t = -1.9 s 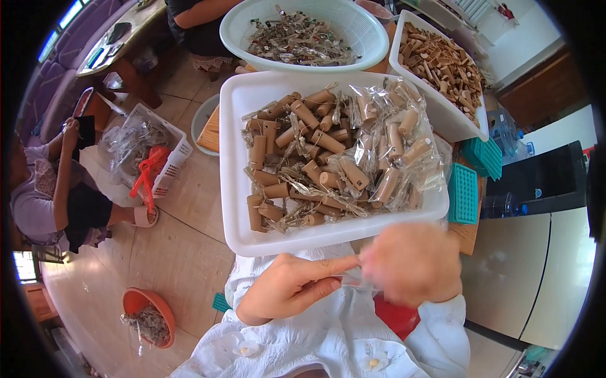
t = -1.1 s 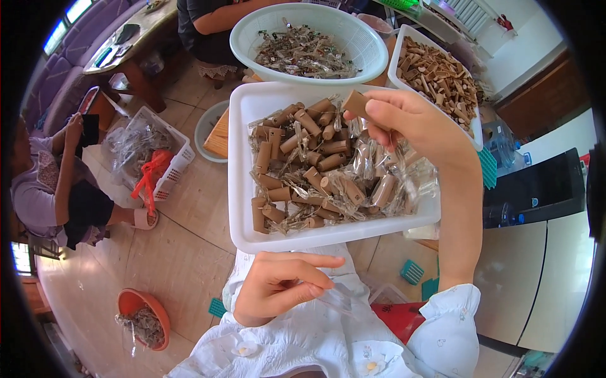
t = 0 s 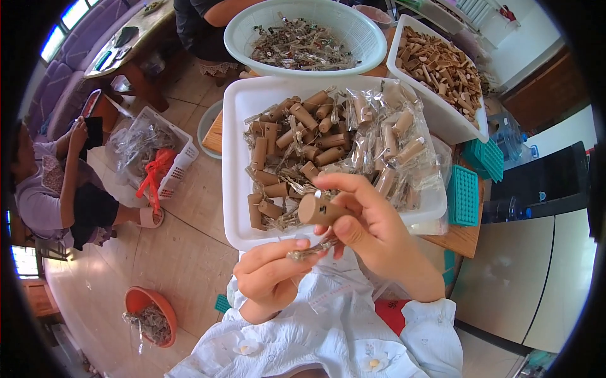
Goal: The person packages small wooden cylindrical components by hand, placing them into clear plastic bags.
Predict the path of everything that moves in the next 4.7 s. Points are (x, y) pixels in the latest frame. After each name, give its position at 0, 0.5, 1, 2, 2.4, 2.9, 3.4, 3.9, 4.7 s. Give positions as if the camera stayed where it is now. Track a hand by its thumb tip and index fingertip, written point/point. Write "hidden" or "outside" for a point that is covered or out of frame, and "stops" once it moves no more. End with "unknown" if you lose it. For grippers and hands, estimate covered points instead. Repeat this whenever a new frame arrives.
wooden cylinder with metal chain: (324, 211) (421, 217) (370, 241) (333, 259) (326, 263) (322, 270) (327, 272) (340, 276) (330, 275)
small clear plastic bag: (317, 253) (321, 244) (321, 244) (332, 256) (339, 256) (337, 263) (334, 268) (348, 279) (330, 274)
left hand: (313, 258)/(309, 258) (308, 253)/(296, 237) (322, 266)/(304, 236) (330, 282)/(320, 236) (329, 280)/(321, 237) (329, 297)/(320, 239) (332, 301)/(316, 246) (339, 324)/(313, 242) (323, 276)/(313, 266)
right hand: (340, 222)/(321, 181) (422, 237)/(418, 201) (364, 258)/(378, 222) (347, 259)/(355, 234) (330, 287)/(330, 255) (335, 291)/(354, 243) (325, 288)/(338, 252) (322, 297)/(317, 268) (336, 273)/(312, 247)

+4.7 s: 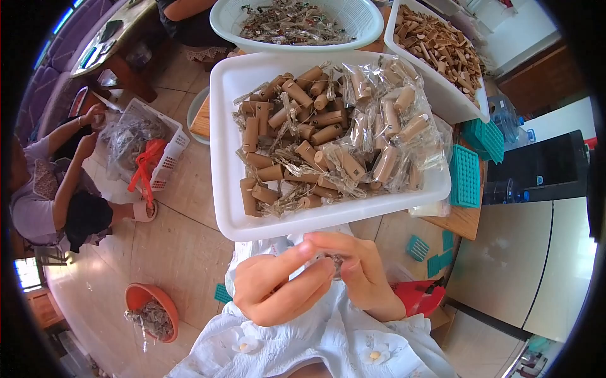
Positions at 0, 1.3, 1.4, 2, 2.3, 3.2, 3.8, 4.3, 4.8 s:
wooden cylinder with metal chain: (333, 265) (347, 265) (347, 266) (359, 265) (366, 264) (371, 255) (427, 190) (420, 167) (420, 167)
small clear plastic bag: (333, 265) (346, 265) (346, 266) (348, 298) (367, 262) (370, 267) (429, 183) (421, 166) (421, 166)
left hand: (326, 266)/(315, 258) (328, 268)/(337, 259) (328, 265)/(337, 255) (258, 234)/(255, 239) (291, 265)/(299, 276) (359, 276)/(341, 256) (326, 240)/(333, 242) (328, 253)/(333, 245) (340, 250)/(348, 241)
right hand: (340, 263)/(312, 235) (345, 269)/(341, 250) (339, 268)/(337, 252) (350, 292)/(350, 279) (397, 249)/(371, 239) (382, 264)/(393, 266) (438, 167)/(450, 167) (445, 182)/(451, 180) (425, 213)/(431, 198)

